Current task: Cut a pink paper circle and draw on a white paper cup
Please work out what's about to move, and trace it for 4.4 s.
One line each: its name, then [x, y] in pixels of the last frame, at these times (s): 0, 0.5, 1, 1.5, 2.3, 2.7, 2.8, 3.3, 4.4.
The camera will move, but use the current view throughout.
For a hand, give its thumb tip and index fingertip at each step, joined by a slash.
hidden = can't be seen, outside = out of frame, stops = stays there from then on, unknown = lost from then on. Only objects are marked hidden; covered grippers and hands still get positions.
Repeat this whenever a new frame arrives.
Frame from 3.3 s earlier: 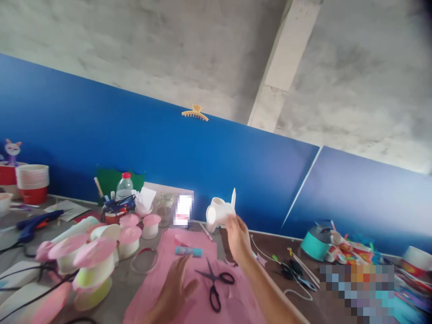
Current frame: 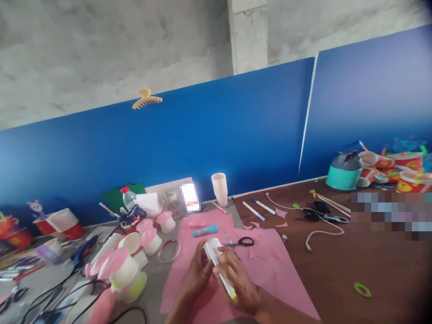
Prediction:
white marker with yellow end: [221, 273] [227, 265] [228, 267] [228, 268] [227, 268] [228, 269] [229, 268] [229, 267] [230, 263]
right hand: [221, 272]/[210, 273] [221, 267]/[214, 257] [222, 269]/[214, 250] [224, 275]/[213, 255] [221, 269]/[213, 256] [222, 267]/[213, 258] [223, 268]/[214, 256] [224, 269]/[214, 256] [225, 261]/[216, 251]

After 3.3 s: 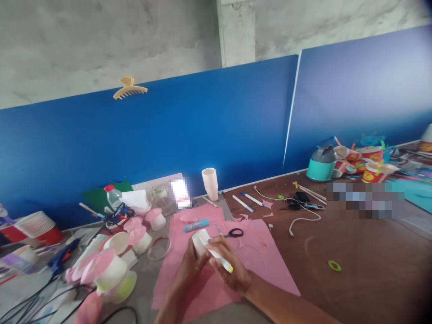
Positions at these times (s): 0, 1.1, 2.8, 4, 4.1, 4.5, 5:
right hand: [214, 260]/[205, 249] [215, 253]/[207, 245] [217, 256]/[208, 249] [212, 260]/[205, 252] [213, 259]/[205, 252] [215, 253]/[209, 249] [217, 250]/[209, 247]

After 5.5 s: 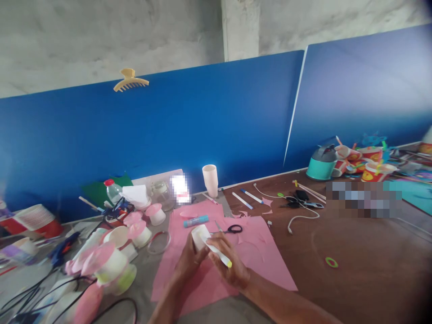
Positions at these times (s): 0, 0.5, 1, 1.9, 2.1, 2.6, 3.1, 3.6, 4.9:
white marker with yellow end: [219, 254] [221, 250] [220, 251] [223, 244] [224, 242] [217, 252] stops
left hand: [208, 243]/[202, 237] [208, 243]/[202, 236] [208, 243]/[202, 236] [208, 242]/[199, 233] [205, 240]/[199, 229] [207, 239]/[203, 234] [202, 237]/[197, 226] [203, 239]/[200, 233] [203, 239]/[201, 234]
right hand: [213, 253]/[206, 244] [215, 245]/[208, 241] [215, 249]/[208, 242] [220, 244]/[213, 240] [221, 240]/[212, 234] [212, 254]/[205, 237] [212, 254]/[205, 238] [211, 255]/[203, 241] [212, 250]/[204, 243]

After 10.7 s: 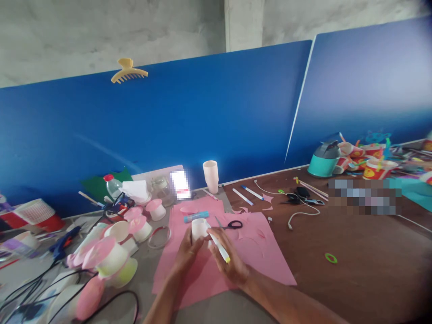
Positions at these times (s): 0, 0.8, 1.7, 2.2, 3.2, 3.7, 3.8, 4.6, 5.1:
right hand: [212, 245]/[206, 231] [209, 251]/[202, 236] [209, 251]/[202, 236] [209, 251]/[202, 237] [210, 248]/[202, 238] [212, 244]/[205, 235] [212, 243]/[206, 234] [211, 248]/[203, 240] [209, 249]/[201, 240]

